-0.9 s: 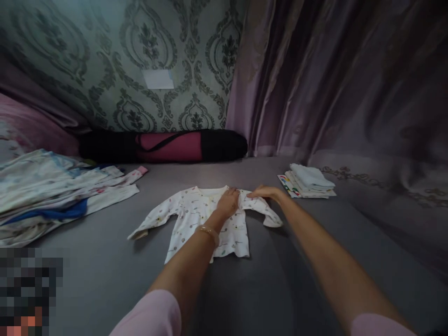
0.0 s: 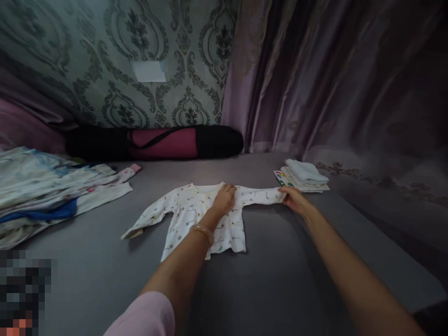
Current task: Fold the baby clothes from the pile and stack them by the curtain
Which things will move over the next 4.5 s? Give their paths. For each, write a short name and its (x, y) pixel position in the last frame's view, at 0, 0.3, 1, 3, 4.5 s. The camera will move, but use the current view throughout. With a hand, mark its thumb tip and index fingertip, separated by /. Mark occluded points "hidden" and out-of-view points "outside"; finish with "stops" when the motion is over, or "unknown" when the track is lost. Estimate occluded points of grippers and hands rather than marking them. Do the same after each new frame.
white patterned baby shirt: (205, 217) (205, 217) (206, 217) (210, 216) (213, 213)
left hand: (233, 194)/(237, 189) (240, 196)/(237, 187) (242, 198)/(239, 187) (141, 223)/(137, 214) (127, 214)/(123, 218)
right hand: (276, 190)/(276, 190) (279, 189)/(280, 187) (281, 194)/(279, 191) (239, 189)/(240, 182) (179, 194)/(176, 190)

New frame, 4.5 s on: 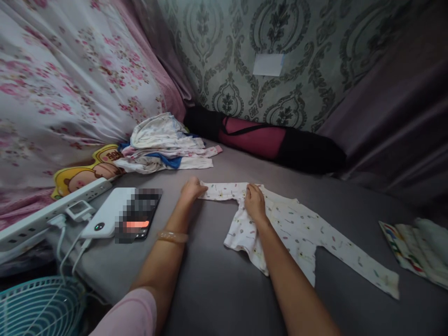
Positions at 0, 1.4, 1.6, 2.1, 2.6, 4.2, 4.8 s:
white patterned baby shirt: (277, 229) (268, 228) (266, 228) (269, 232) stops
left hand: (207, 186)/(202, 187) (203, 177)/(201, 176) (215, 176)/(210, 171) (276, 206)/(270, 192) (260, 202)/(257, 194) (225, 243)/(231, 245) (316, 291)/(324, 284)
right hand: (249, 191)/(246, 185) (242, 188)/(247, 181) (269, 191)/(272, 184) (286, 210)/(291, 202) (328, 227)/(316, 220) unknown

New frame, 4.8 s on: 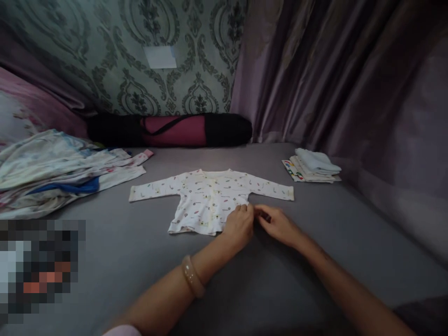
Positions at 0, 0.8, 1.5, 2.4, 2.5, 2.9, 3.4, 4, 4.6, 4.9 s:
left hand: (249, 223)/(253, 215) (254, 223)/(252, 224) (269, 248)/(261, 235) (173, 201)/(177, 206) (176, 197)/(178, 203) (181, 195)/(179, 198) (181, 195)/(179, 199) (180, 194)/(177, 199) (213, 236)/(208, 225) (216, 239)/(206, 230)
right hand: (259, 215)/(251, 212) (253, 193)/(249, 192) (234, 197)/(230, 188) (187, 226)/(185, 230) (189, 226)/(187, 229) (180, 228)/(178, 229) (169, 234)/(170, 233) (171, 227)/(170, 228) (214, 233)/(213, 223) (220, 221)/(217, 222)

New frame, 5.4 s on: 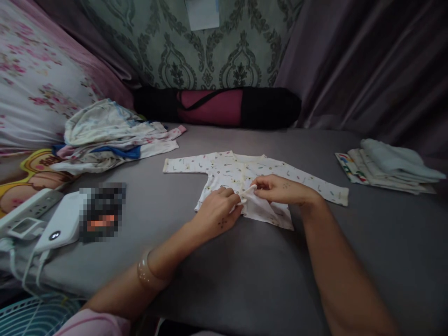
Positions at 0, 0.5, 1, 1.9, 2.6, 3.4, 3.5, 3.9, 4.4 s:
white patterned baby shirt: (246, 185) (246, 183) (245, 188) (245, 187) (244, 182) (248, 174) (247, 173) (245, 188) (245, 188)
right hand: (256, 196)/(252, 197) (241, 203)/(242, 210) (290, 212)/(299, 224) (290, 216)/(283, 212) (282, 191)/(283, 191) (303, 195)/(295, 195) (304, 198)/(296, 197) (303, 226)/(289, 223) (307, 235)/(291, 232)

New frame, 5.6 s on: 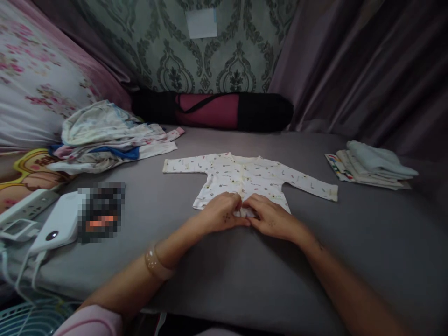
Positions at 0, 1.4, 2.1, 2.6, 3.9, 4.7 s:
left hand: (250, 224)/(240, 212) (221, 192)/(215, 198) (203, 198)/(199, 193) (216, 193)/(215, 190) (264, 183)/(271, 182) (282, 180)/(277, 169)
right hand: (249, 216)/(243, 211) (243, 216)/(235, 218) (213, 205)/(210, 188) (244, 184)/(240, 172) (282, 209)/(287, 218) (279, 215)/(278, 218)

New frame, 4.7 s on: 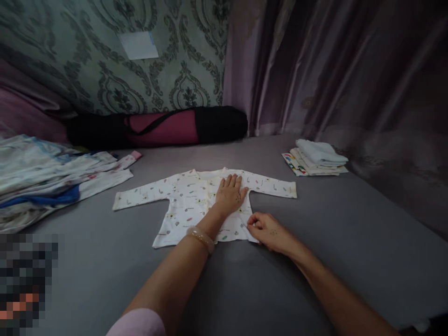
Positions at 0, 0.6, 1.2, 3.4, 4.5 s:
left hand: (247, 189)/(241, 177) (243, 181)/(241, 180) (246, 180)/(243, 171) (250, 189)/(245, 173) (203, 165)/(210, 172)
right hand: (248, 227)/(248, 229) (292, 180)/(297, 186) (289, 173)/(290, 173) (280, 151)/(280, 154) (215, 158)/(217, 164)

